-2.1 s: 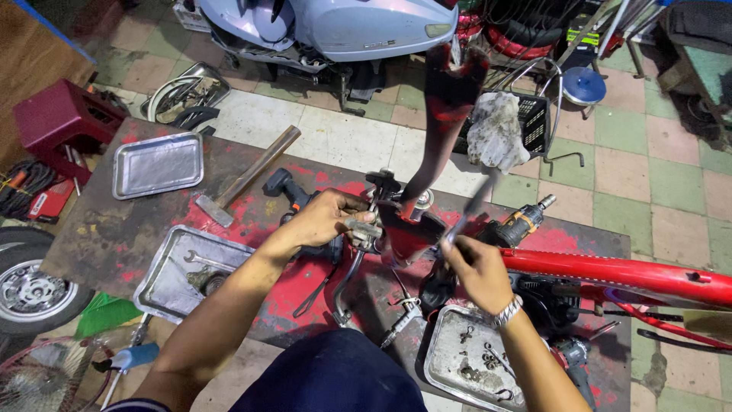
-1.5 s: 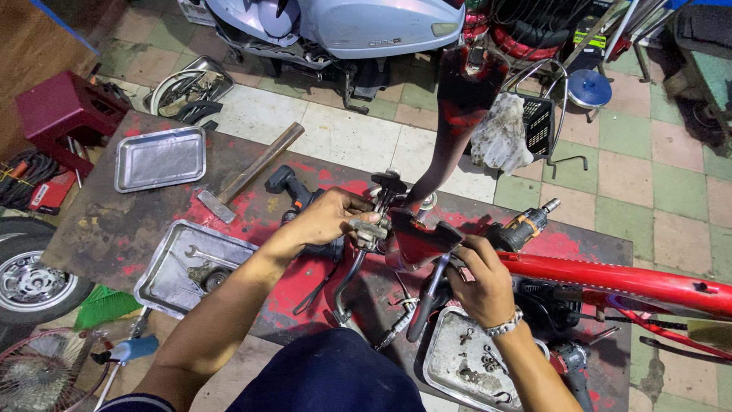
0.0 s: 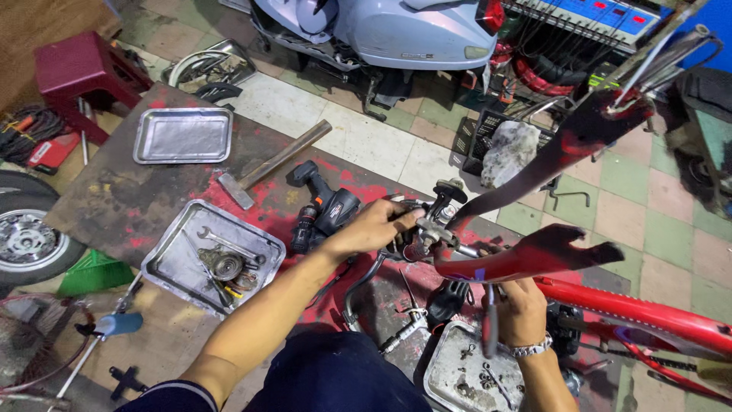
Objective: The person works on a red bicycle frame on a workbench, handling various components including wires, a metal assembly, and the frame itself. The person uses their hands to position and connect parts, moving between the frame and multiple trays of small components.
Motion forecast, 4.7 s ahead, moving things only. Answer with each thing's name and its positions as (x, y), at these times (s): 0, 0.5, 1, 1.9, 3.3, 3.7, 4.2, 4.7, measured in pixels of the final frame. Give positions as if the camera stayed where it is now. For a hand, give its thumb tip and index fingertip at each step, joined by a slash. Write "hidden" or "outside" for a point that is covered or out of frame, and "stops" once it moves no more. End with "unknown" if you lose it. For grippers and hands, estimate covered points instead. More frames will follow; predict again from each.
metal socket wrench with black grip: (489, 295) (496, 292) (482, 294) (472, 306) (458, 321) (471, 317) (469, 320) (474, 289)
left hand: (421, 215)/(412, 232) (424, 230)/(418, 235) (448, 217)/(439, 241) (440, 224)/(432, 240) (437, 221)/(435, 243) (441, 220)/(432, 243) (437, 225)/(418, 244) (440, 220)/(423, 241)
right hand: (492, 292)/(492, 270) (479, 276)/(481, 266) (472, 262)/(471, 252) (470, 265)/(474, 242) (488, 303)/(488, 291) (492, 289)/(481, 278) (483, 272)/(490, 261) (477, 281)/(494, 259)

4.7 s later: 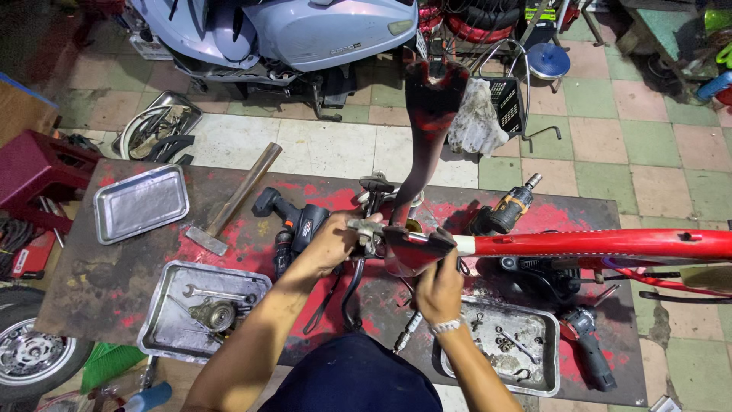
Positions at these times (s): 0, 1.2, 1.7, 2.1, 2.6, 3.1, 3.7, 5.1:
metal socket wrench with black grip: (435, 269) (450, 259) (451, 213) (452, 211) (454, 208) (454, 214) (447, 286) (463, 223)
left hand: (377, 216)/(371, 241) (376, 221)/(380, 234) (377, 224)/(381, 235) (376, 220)/(378, 232) (376, 220)/(375, 234) (373, 220)/(374, 231) (379, 222)/(376, 242) (368, 228)/(371, 240)
right hand: (436, 260)/(444, 234) (449, 260)/(447, 248) (454, 241)/(443, 255) (453, 249)/(436, 249) (455, 246)/(436, 233) (455, 245)/(440, 239) (446, 271)/(441, 249) (448, 240)/(447, 235)

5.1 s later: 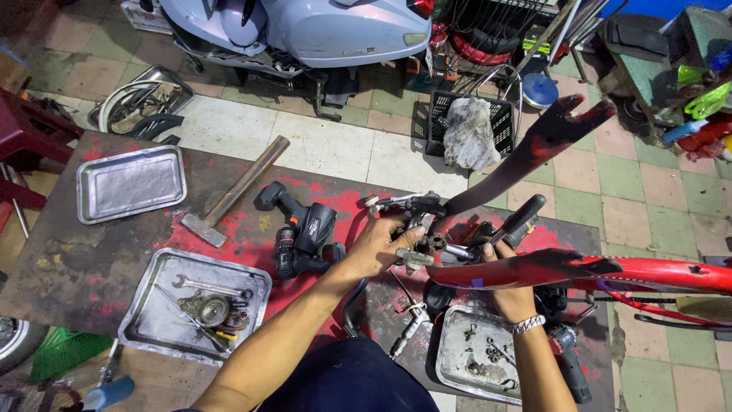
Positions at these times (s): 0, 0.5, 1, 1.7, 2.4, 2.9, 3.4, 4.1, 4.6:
metal socket wrench with black grip: (501, 233) (479, 252) (500, 247) (476, 257) (491, 230) (529, 242) (389, 326) (360, 276) (354, 265)
left hand: (423, 230)/(416, 242) (421, 231)/(414, 238) (425, 231)/(409, 247) (421, 234)/(415, 245) (425, 230)/(419, 239) (422, 233)/(404, 258) (381, 313)/(395, 305) (385, 240)/(388, 238) (393, 232)/(397, 236)
right hand: (486, 249)/(481, 244) (475, 276)/(477, 251) (484, 261)/(480, 251) (479, 270)/(478, 251) (487, 229)/(488, 256) (511, 259)/(512, 241) (384, 339)/(389, 318) (408, 287)/(443, 240) (397, 270)/(431, 230)

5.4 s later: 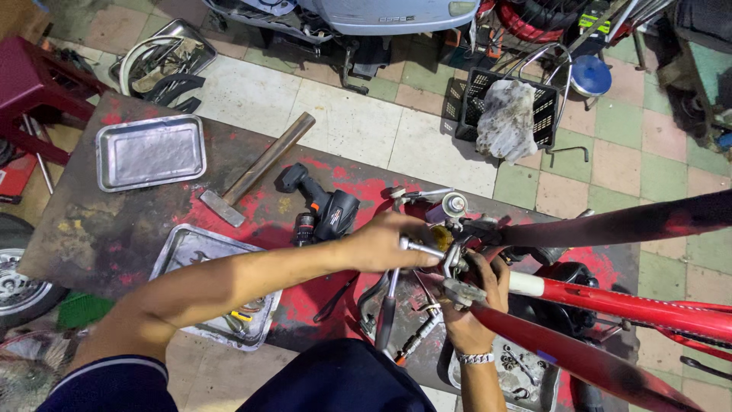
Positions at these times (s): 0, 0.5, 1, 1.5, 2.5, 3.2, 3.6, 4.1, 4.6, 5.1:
metal socket wrench with black grip: (392, 286) (385, 277) (414, 240) (416, 247) (462, 238) (470, 230) (380, 298) (409, 319) stops
red bicycle frame with front fork: (485, 265) (481, 265) (487, 269) (484, 268) (480, 270) (487, 276) (501, 280) stops
left hand: (435, 262)/(432, 250) (440, 237)/(444, 238) (443, 238)/(433, 239) (442, 243)/(428, 238) (466, 234)/(471, 222) (467, 228)/(471, 220) (382, 274)/(382, 273) (403, 294)/(400, 284) (395, 358)/(393, 358) (419, 367)/(416, 367)
right hand: (436, 284)/(473, 251) (435, 275)/(472, 249) (438, 271)/(471, 252) (436, 275)/(471, 253) (443, 285)/(506, 248) (444, 281)/(505, 244) (451, 323)/(481, 316) (458, 354)/(459, 341) (606, 261)/(643, 243) (722, 400)/(647, 343)

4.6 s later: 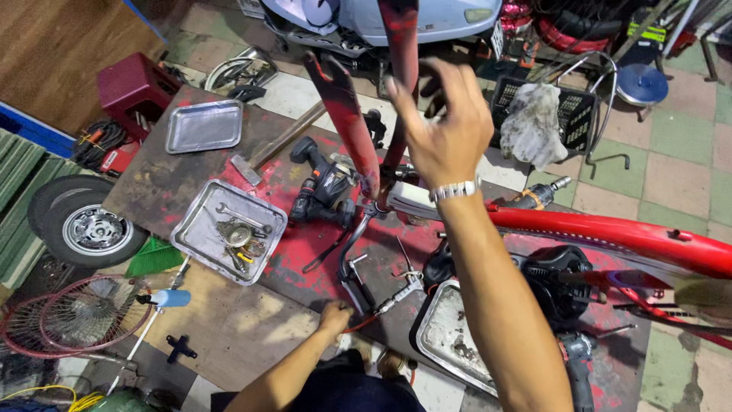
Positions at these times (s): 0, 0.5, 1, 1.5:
left hand: (355, 306)/(355, 308) (375, 315)/(375, 317) (591, 366)/(611, 384) outside
right hand: (401, 95)/(430, 78) (572, 269)/(504, 218) outside/(599, 408) outside

